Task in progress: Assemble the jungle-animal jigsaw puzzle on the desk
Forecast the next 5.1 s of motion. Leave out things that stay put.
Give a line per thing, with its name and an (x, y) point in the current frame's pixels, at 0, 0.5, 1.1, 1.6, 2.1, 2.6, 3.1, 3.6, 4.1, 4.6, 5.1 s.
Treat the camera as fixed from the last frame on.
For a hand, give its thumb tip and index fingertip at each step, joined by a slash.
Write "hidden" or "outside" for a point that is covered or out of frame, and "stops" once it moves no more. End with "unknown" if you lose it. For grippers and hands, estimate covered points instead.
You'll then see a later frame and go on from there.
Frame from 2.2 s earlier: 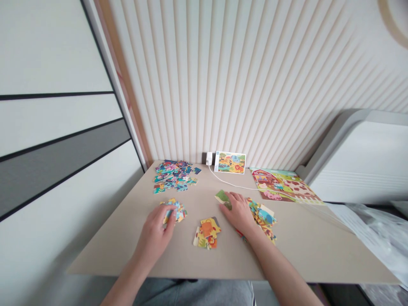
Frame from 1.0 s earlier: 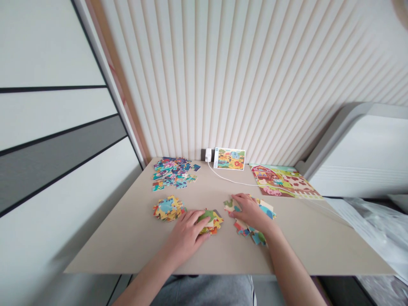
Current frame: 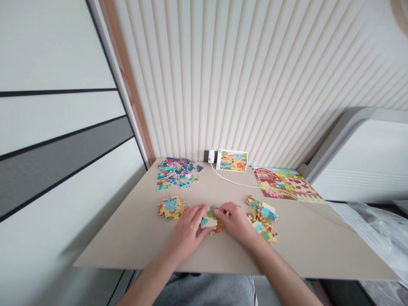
blue-striped green puzzle piece: (261, 229) (259, 233) (258, 229) (217, 224) (220, 221) (220, 221) (220, 221) hidden hidden hidden hidden
pink, blue and cream puzzle piece: (244, 224) (244, 224) (244, 224) (244, 224) (241, 224) (245, 222) (237, 215) (223, 222) stops
green, red and yellow puzzle piece: hidden hidden hidden hidden hidden hidden hidden (249, 221) (248, 221) (234, 218) (233, 219)
left hand: (208, 228)/(209, 206) (210, 237)/(218, 222) (206, 232)/(214, 218) (205, 234)/(214, 217) (205, 233)/(213, 226) (203, 231)/(212, 219) (204, 231)/(212, 219) (204, 234)/(214, 220) stops
right hand: (216, 211)/(218, 216) (257, 238)/(258, 227) (255, 231)/(254, 213) (222, 222)/(217, 208) (248, 228)/(248, 220) (247, 233)/(252, 219) (241, 218)/(241, 210) (252, 232)/(256, 221) (253, 229)/(253, 219) (244, 219)/(241, 212) (270, 216)/(275, 206)

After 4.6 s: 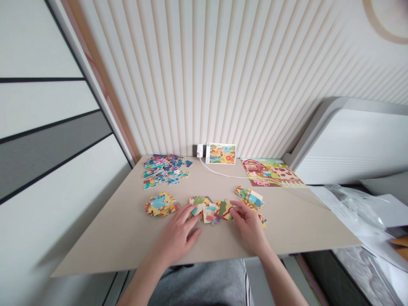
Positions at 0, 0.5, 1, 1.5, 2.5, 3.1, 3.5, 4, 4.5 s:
cream puzzle piece with blue patch: (255, 199) (255, 199) (233, 203) (224, 212) hidden hidden hidden hidden hidden
green and teal puzzle piece: hidden hidden hidden (256, 200) (221, 212) (221, 212) hidden hidden hidden
yellow puzzle piece: hidden hidden hidden hidden (249, 198) (248, 196) (221, 212) (221, 212) hidden
yellow and green leafy puzzle piece: hidden hidden hidden hidden hidden hidden (250, 199) (241, 198) (225, 212)
right hand: (233, 209)/(230, 203) (257, 203)/(262, 193) (238, 210)/(242, 195) (254, 203)/(259, 193) (244, 205)/(246, 196) (251, 203)/(254, 195) (248, 204)/(249, 196) (243, 211)/(245, 197) (259, 209)/(262, 197)

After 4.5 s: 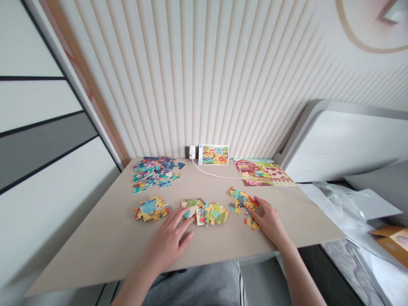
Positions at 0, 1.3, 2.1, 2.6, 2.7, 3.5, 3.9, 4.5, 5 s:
orange and yellow striped puzzle piece: (253, 221) (249, 221) (213, 218) (183, 215) (168, 208) (153, 207) (155, 209) (151, 208) (151, 208)
yellow, teal and gray puzzle piece: hidden (241, 197) (241, 197) (241, 197) (241, 197) (258, 194) (248, 197) (240, 201) (243, 196)
left hand: (188, 231)/(195, 219) (189, 231)/(196, 218) (191, 226)/(194, 208) (178, 218)/(180, 205) (166, 213)/(166, 198) (156, 216)/(147, 197) (153, 219)/(151, 202) (162, 225)/(168, 207) (162, 225)/(169, 208)
right hand: (251, 208)/(254, 196) (251, 228)/(250, 213) (248, 223)/(241, 209) (208, 229)/(201, 216) (224, 213)/(218, 202) (253, 196)/(259, 187) (247, 203)/(251, 188) (244, 215)/(243, 198) (248, 209)/(250, 191)

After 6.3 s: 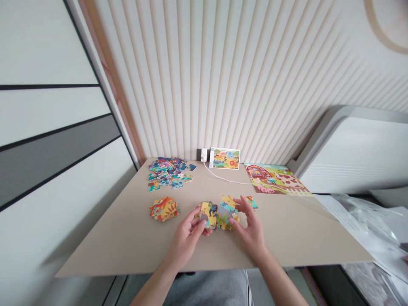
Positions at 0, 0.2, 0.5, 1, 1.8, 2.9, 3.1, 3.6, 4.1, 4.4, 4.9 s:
green and cream puzzle piece: hidden hidden hidden hidden hidden hidden hidden (225, 222) (222, 224) (221, 226) (208, 218)
yellow and gray puzzle piece: (208, 214) (208, 214) (208, 215) (184, 207) (168, 204) (172, 204) stops
yellow, teal and gray puzzle piece: (229, 206) (220, 217) (217, 217) (221, 214) (219, 215) hidden hidden hidden hidden hidden hidden
teal frog puzzle piece with red leaves: (251, 202) (251, 202) (251, 202) (251, 202) (238, 202) hidden hidden hidden hidden hidden hidden
left hand: (206, 220)/(204, 207) (207, 221)/(206, 207) (212, 225)/(209, 207) (182, 215)/(177, 201) (170, 212)/(163, 196) (203, 243)/(205, 222) (216, 252)/(220, 227) (224, 237)/(228, 212) (233, 234)/(237, 219) (228, 237)/(230, 212) (210, 229)/(212, 206)
right hand: (231, 218)/(241, 197) (224, 225)/(233, 201) (220, 230)/(225, 208) (227, 220)/(228, 205) (240, 212)/(238, 199) (212, 230)/(205, 210) (226, 225)/(218, 214) (259, 223)/(252, 205) (265, 220)/(261, 202) (255, 223)/(249, 206) (233, 223)/(227, 208)

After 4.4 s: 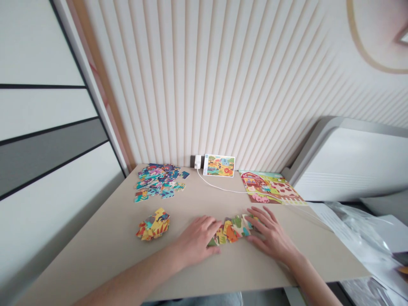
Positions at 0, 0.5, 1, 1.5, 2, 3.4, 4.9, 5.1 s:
green and cream puzzle piece: (213, 241) (199, 232) (203, 232) (203, 232) (203, 232) (204, 221) stops
teal frog puzzle piece with red leaves: hidden hidden hidden (267, 222) (249, 220) (236, 222) (194, 261) (194, 261)
left hand: (220, 254)/(224, 225) (201, 244)/(204, 218) (204, 241)/(208, 223) (204, 239)/(210, 224) (204, 238)/(210, 224) (204, 226)/(209, 217) (164, 230)/(172, 223) (154, 230)/(163, 223)
right hand: (250, 237)/(243, 218) (227, 237)/(221, 220) (250, 234)/(245, 220) (269, 231)/(266, 212) (257, 228)/(249, 211) (236, 229)/(232, 212) (232, 244)/(224, 233) (246, 237)/(241, 222)

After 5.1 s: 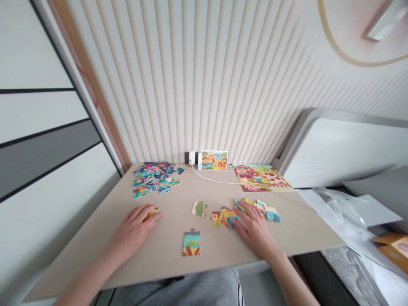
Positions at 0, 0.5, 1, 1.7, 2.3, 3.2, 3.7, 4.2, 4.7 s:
pink, blue and cream puzzle piece: hidden hidden hidden hidden (259, 207) (255, 199) (231, 199) (230, 203) hidden
left hand: (154, 221)/(162, 215) (185, 219)/(195, 210) (171, 215)/(176, 204) (131, 233)/(144, 217) (185, 241)/(194, 225) (194, 240)/(201, 224) (190, 243)/(192, 235) (190, 241)/(194, 233) (186, 236)/(193, 233)
right hand: (238, 221)/(233, 208) (248, 215)/(244, 205) (242, 217)/(238, 207) (260, 212)/(261, 202) (267, 216)/(269, 202) (255, 205)/(259, 191) (235, 209)/(238, 194) (235, 213)/(238, 198) (247, 209)/(251, 198)

